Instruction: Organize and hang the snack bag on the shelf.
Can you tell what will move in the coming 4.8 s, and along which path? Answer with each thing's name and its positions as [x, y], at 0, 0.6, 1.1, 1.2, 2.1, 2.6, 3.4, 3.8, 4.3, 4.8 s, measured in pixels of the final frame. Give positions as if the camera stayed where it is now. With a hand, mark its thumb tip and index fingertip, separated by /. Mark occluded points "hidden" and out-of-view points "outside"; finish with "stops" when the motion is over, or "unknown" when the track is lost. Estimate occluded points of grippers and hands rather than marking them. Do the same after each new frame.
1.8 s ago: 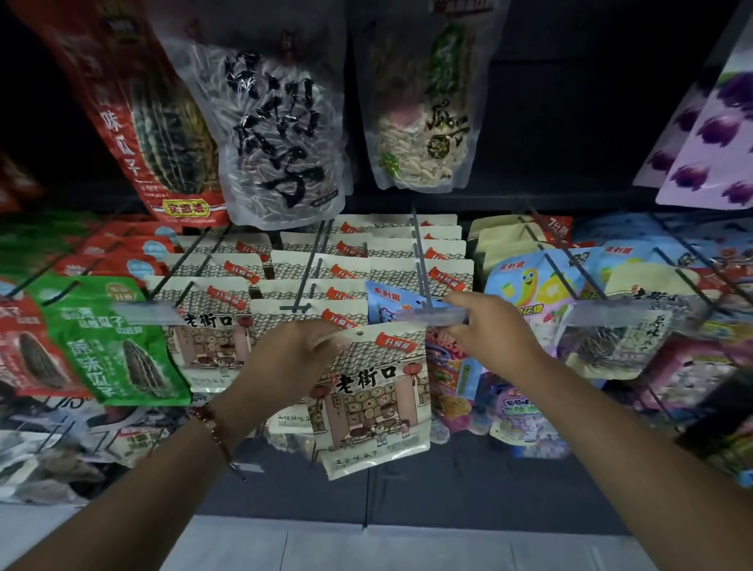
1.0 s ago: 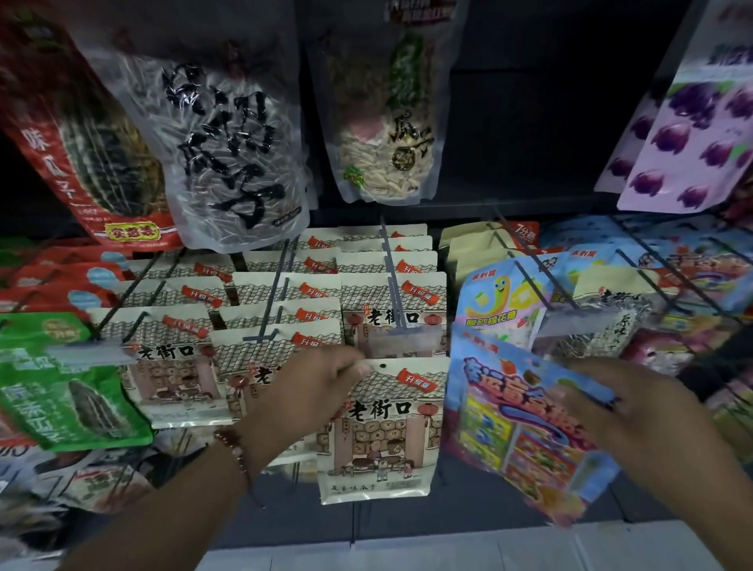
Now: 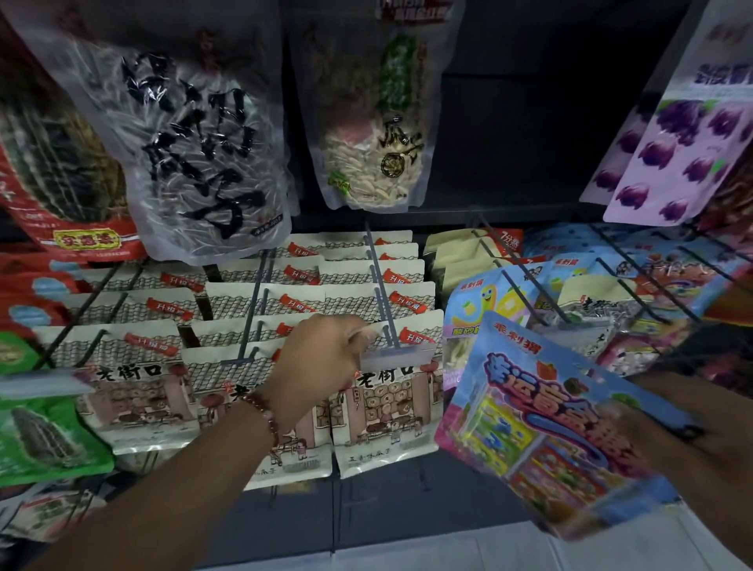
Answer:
blue assorted candy bag: [562, 432] [547, 443] [531, 473] [527, 477] [568, 483] [641, 467] [711, 377] [692, 364] [690, 363] [681, 359]
left hand: [371, 327]/[369, 344] [344, 352]/[355, 309] [465, 424]/[474, 380] [498, 433]/[501, 385] [574, 403]/[542, 407] [677, 412]/[617, 397] [700, 332]/[653, 338] [676, 320]/[644, 325] [657, 323]/[650, 304] [648, 312]/[641, 301]

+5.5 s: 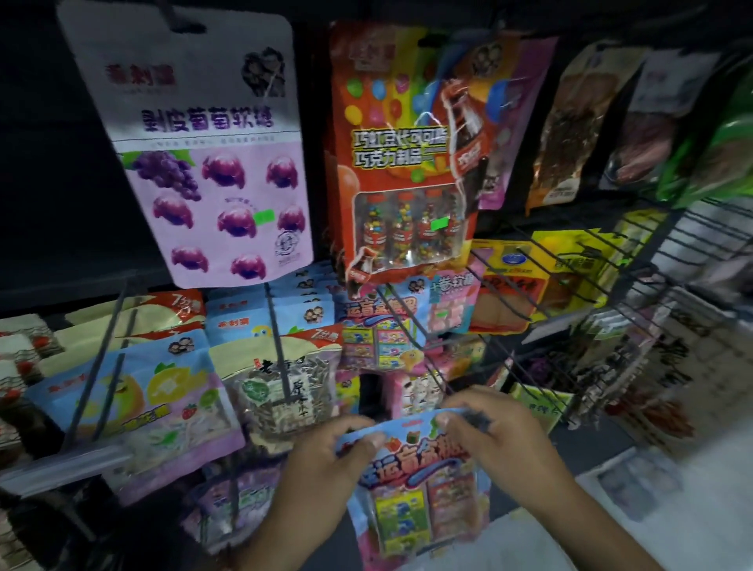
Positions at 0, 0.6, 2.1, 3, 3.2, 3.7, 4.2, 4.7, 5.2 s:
blue assorted candy bag: [418, 489] [488, 470] [517, 366] [486, 324] [489, 332] [486, 338] stops
left hand: [384, 426]/[392, 435] [479, 409]/[482, 410] [510, 321]/[522, 326] [484, 297]/[478, 287] [484, 314]/[469, 281] [478, 403]/[449, 353] [362, 489]/[310, 437] [261, 459]/[234, 393] [263, 376]/[251, 324]
right hand: [440, 412]/[438, 423] [528, 407]/[527, 416] [553, 318]/[550, 316] [518, 287]/[512, 288] [529, 292]/[519, 272] [541, 398]/[545, 335] [432, 481]/[413, 410] [313, 450]/[314, 374] [304, 351]/[309, 337]

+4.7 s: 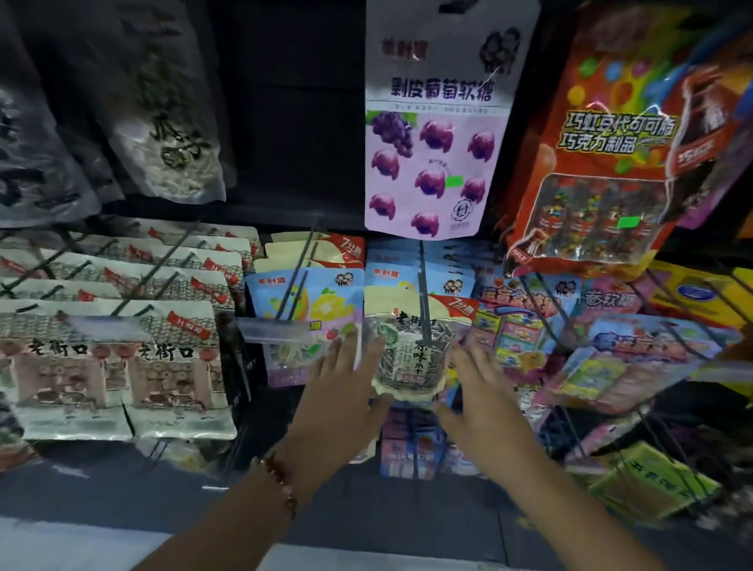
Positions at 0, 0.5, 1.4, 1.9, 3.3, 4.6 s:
cream sunflower seed bag with clear window: [412, 344] [415, 350] [400, 439] [292, 463] [186, 390] [164, 385]
left hand: [390, 385]/[382, 324] [402, 322]/[403, 276] [371, 380]/[375, 386] [248, 409]/[237, 431] [116, 315]/[117, 319] [186, 436]/[204, 378]
right hand: [432, 396]/[449, 333] [440, 313]/[446, 303] [414, 388]/[417, 392] [300, 404]/[306, 414] [172, 319]/[173, 309] [231, 411]/[253, 355]

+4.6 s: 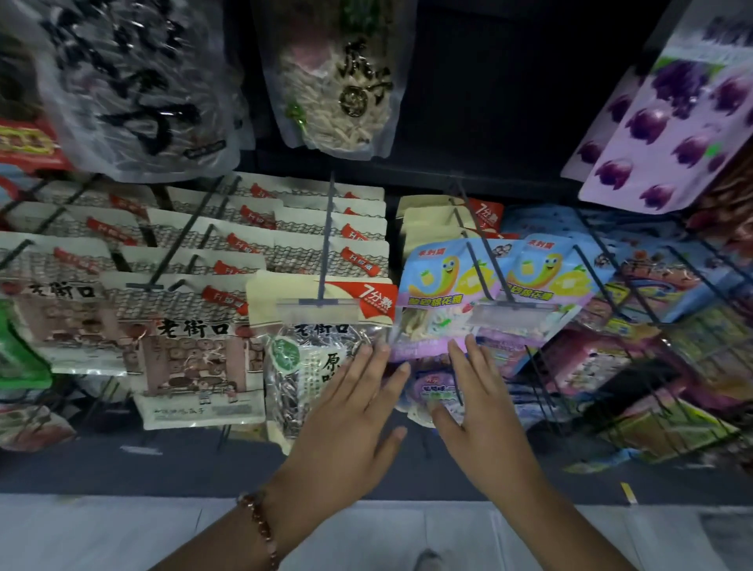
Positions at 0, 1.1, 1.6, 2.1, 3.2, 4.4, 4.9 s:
blue and pink marshmallow bag: [445, 297] [449, 312] [462, 369] [562, 432] [640, 359] [626, 324] [626, 324]
left hand: [401, 425]/[402, 362] [455, 267]/[452, 266] [434, 340]/[445, 335] [594, 390]/[598, 387] [724, 302]/[706, 312] [650, 399]/[645, 346] [547, 465]/[520, 391]
right hand: [430, 395]/[450, 337] [508, 267]/[502, 271] [537, 325]/[528, 329] [662, 391]/[659, 396] outside/[747, 305] [723, 401]/[746, 347] [638, 458]/[652, 399]

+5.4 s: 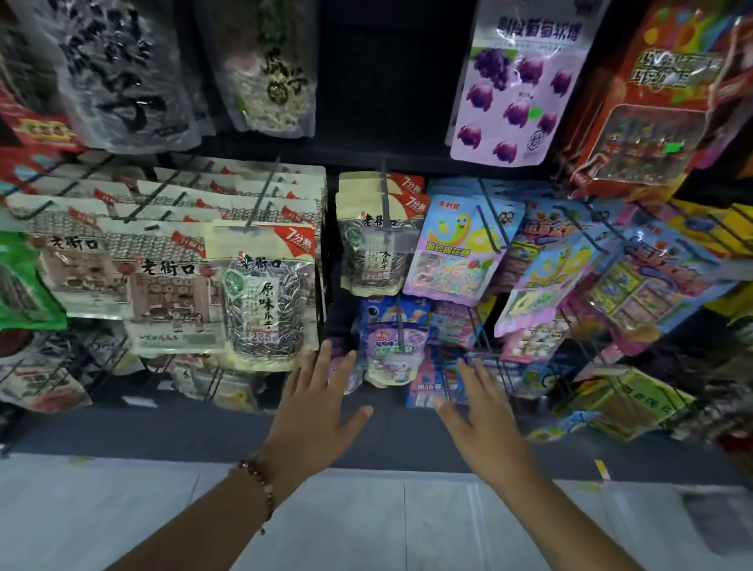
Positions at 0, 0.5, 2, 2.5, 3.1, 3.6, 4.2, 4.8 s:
purple grape candy pouch: [394, 353] [394, 353] [391, 370] [404, 390] [395, 401] [395, 401] [390, 443] [385, 431]
left hand: [370, 404]/[353, 346] [402, 395]/[383, 339] [390, 381]/[376, 356] unknown
right hand: [435, 393]/[459, 353] [469, 401]/[486, 354] [397, 372]/[408, 361] [418, 391]/[424, 382] [408, 409]/[411, 399] [410, 376]/[409, 376] [402, 431]/[399, 426] [398, 410]/[396, 412]

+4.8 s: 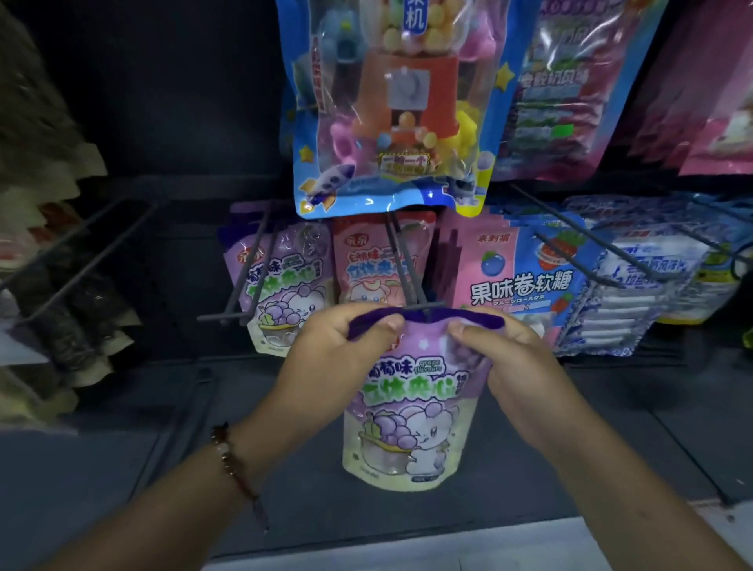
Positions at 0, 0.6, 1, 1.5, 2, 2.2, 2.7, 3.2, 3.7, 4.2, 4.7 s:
purple grape candy pouch: [414, 398] [423, 388] [408, 378] [404, 340] [397, 351] stops
left hand: [397, 318]/[408, 322] [394, 311]/[403, 321] [381, 298]/[391, 305] [378, 288]/[382, 274] [374, 382]/[396, 221] [329, 44]/outside outside outside unknown
right hand: [446, 325]/[441, 329] [454, 320]/[448, 324] [436, 303]/[436, 311] [425, 285]/[433, 286] [515, 239]/[520, 155] [554, 45]/outside outside outside unknown

